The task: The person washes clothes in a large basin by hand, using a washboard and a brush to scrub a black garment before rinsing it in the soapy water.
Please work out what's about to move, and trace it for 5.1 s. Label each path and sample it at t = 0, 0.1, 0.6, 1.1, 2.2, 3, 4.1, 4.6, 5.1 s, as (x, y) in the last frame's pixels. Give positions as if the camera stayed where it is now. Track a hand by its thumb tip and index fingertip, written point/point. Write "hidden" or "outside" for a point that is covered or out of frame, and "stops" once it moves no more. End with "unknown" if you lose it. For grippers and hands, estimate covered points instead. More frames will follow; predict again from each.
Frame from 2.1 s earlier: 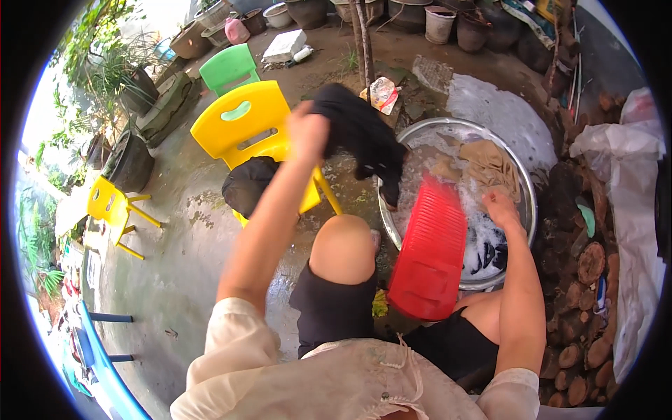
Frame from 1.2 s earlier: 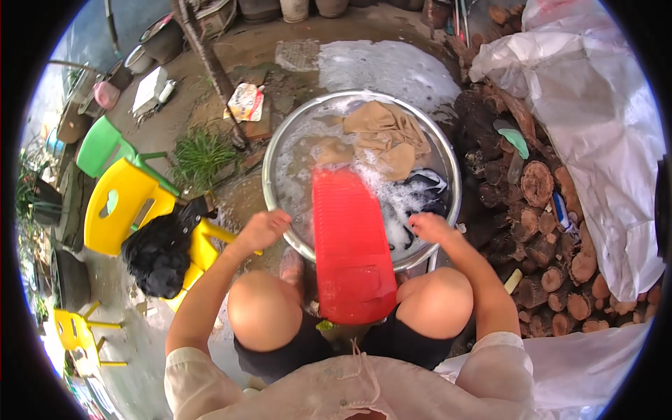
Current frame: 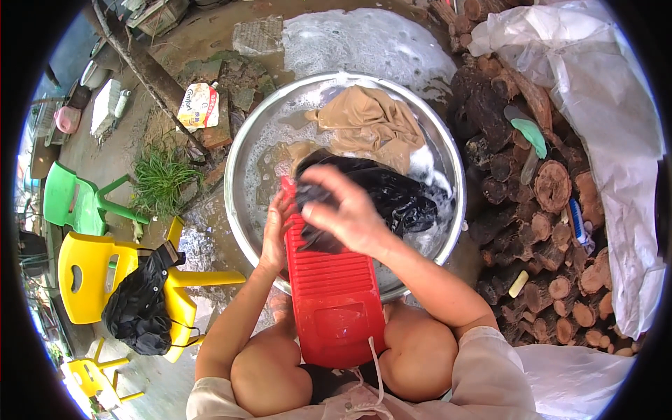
large shiny black garment: (368, 197) (364, 200) (343, 205) (343, 212) (332, 228) (333, 199) (328, 197) (338, 202) (330, 203)
left hand: (273, 207)/(283, 192) (277, 203)/(287, 188) (312, 220)/(308, 207) (330, 246)/(327, 240) (324, 246)/(309, 243) (341, 199)/(328, 168) (309, 233)/(290, 208) (263, 206)/(269, 209) (257, 323)/(257, 283)
right hand: (308, 211)/(307, 179) (326, 230)/(322, 202) (386, 203)/(392, 188) (350, 246)/(351, 220) (321, 222)/(328, 222) (424, 174)/(414, 172) (393, 189)/(403, 171) (438, 196)/(444, 179) (384, 196)/(378, 180)

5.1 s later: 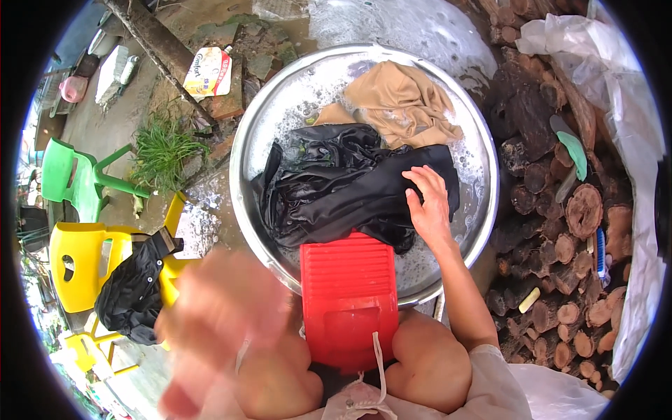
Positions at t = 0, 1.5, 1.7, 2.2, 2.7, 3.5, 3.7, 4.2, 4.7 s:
large shiny black garment: (349, 189) (379, 195) (393, 199) (372, 184) (378, 196) (381, 195) (378, 195) (370, 191) (367, 191)
wooden scrub brush with blue bristles: (600, 252) (600, 252) (600, 252) (600, 252) (600, 252) (602, 249) (606, 255) (367, 248) (341, 233)
left hand: (268, 387)/(268, 343) (324, 229)/(308, 223) (316, 221)/(324, 213) (272, 171)/(292, 157) (339, 221)/(342, 200) (359, 255)/(365, 238) (362, 249)/(369, 233) (352, 268)/(372, 233) (337, 249)/(344, 226)
right hand: (413, 192)/(408, 174) (464, 218)/(455, 212) (494, 223)/(481, 221) (402, 262)/(402, 249) (405, 263)/(404, 256) (584, 272)/(601, 256) (590, 273)/(604, 267) (377, 240)/(369, 231) (426, 246)/(428, 237)

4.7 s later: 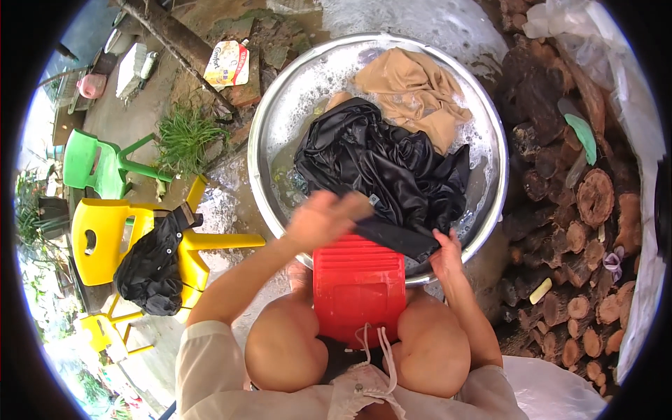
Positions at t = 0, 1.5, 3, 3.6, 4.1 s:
large shiny black garment: (378, 173) (390, 165) (388, 174) (382, 145) (389, 163)
wooden scrub brush with blue bristles: (349, 209) (380, 183) (333, 174) (308, 145) (315, 165)
left hand: (347, 226)/(354, 205) (377, 205)/(377, 174) (335, 187)/(339, 164) (315, 149)/(310, 128) (315, 171)/(305, 150)
right hand: (435, 228)/(438, 219) (425, 194)/(411, 202) (457, 208)/(441, 206) (442, 109)/(416, 106) (427, 199)/(418, 212)

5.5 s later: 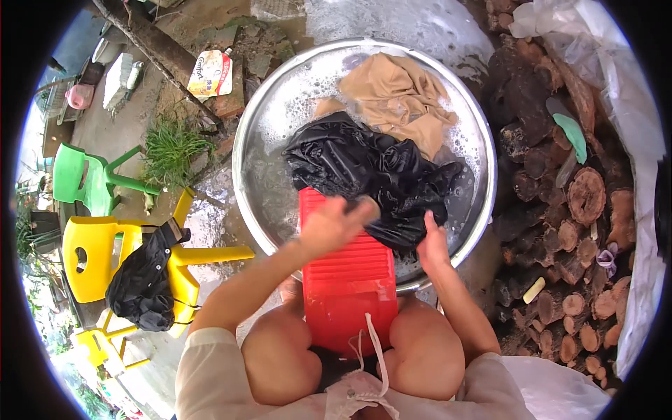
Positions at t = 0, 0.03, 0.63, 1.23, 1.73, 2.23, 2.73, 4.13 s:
large shiny black garment: (373, 176) (375, 176) (375, 173) (375, 176) (370, 170) (350, 174) (361, 173) (350, 173)
wooden scrub brush with blue bristles: (358, 213) (349, 198) (276, 175) (291, 179) (334, 224) (249, 143) (348, 172) (328, 174)
left hand: (361, 213)/(367, 195) (352, 204)/(359, 189) (286, 179)/(284, 158) (291, 176)/(283, 160) (332, 213)/(332, 203) (245, 133)/(242, 130) (352, 185)/(357, 168) (339, 187)/(333, 163)
right hand: (427, 209)/(415, 216) (434, 212)/(421, 218) (464, 198)/(448, 195) (421, 224)/(419, 223) (419, 218)/(415, 211) (430, 200)/(439, 179) (441, 213)/(438, 220) (442, 178)/(431, 178)

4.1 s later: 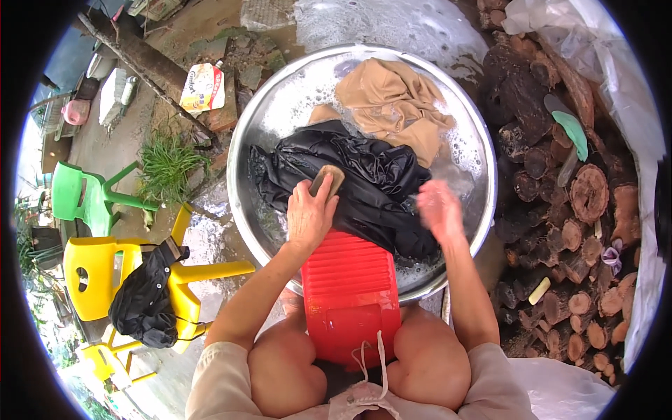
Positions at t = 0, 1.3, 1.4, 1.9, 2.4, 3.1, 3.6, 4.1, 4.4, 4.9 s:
large shiny black garment: (346, 184) (337, 179) (341, 180) (342, 183) (343, 181) (347, 176) (352, 184) (357, 173) (359, 173) (347, 173)
wooden scrub brush with blue bristles: (324, 186) (375, 225) (360, 212) (251, 141) (286, 174) (373, 219) (300, 189) (346, 203) (351, 215) (385, 234)
left hand: (336, 198)/(328, 174) (372, 217)/(369, 194) (358, 207)/(355, 190) (248, 139)/(239, 125) (291, 182)/(286, 162) (373, 236)/(376, 215) (294, 178)/(283, 165) (341, 191)/(345, 186) (348, 206)/(350, 198) (388, 251)/(389, 224)
right hand: (441, 184)/(429, 184) (416, 217)/(422, 212) (418, 225)/(424, 212) (415, 220)/(419, 210) (399, 255)/(392, 248) (409, 237)/(413, 231) (444, 155)/(450, 154) (419, 234)/(424, 225) (486, 200)/(482, 175) (413, 211)/(403, 211)

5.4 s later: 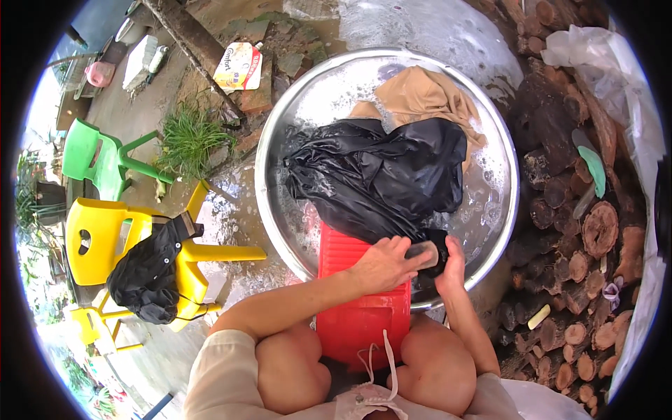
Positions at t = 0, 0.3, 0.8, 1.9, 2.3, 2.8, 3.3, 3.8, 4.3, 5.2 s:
large shiny black garment: (378, 178) (381, 180) (392, 165) (380, 178) (373, 175) (378, 172) (375, 176) (376, 173) (373, 175) (378, 180)
wooden scrub brush with blue bristles: (417, 256) (293, 169) (280, 137) (353, 197) (407, 259) (313, 178) (317, 167) (321, 182) (360, 214) (325, 152)
left hand: (409, 254)/(417, 240) (301, 178)/(297, 157) (264, 123)/(281, 125) (350, 210)/(358, 196) (398, 260)/(409, 247) (311, 181)/(306, 154) (322, 178)/(325, 157) (326, 195)/(326, 171) (360, 224)/(361, 203) (322, 141)/(308, 127)
right hand: (448, 236)/(444, 233) (466, 237)/(464, 234) (481, 222)/(493, 208) (418, 268)/(427, 259) (427, 256)/(432, 252) (392, 241)/(386, 227) (397, 278)/(389, 262) (469, 226)/(475, 214) (415, 261)/(418, 252) (447, 160)/(458, 147)

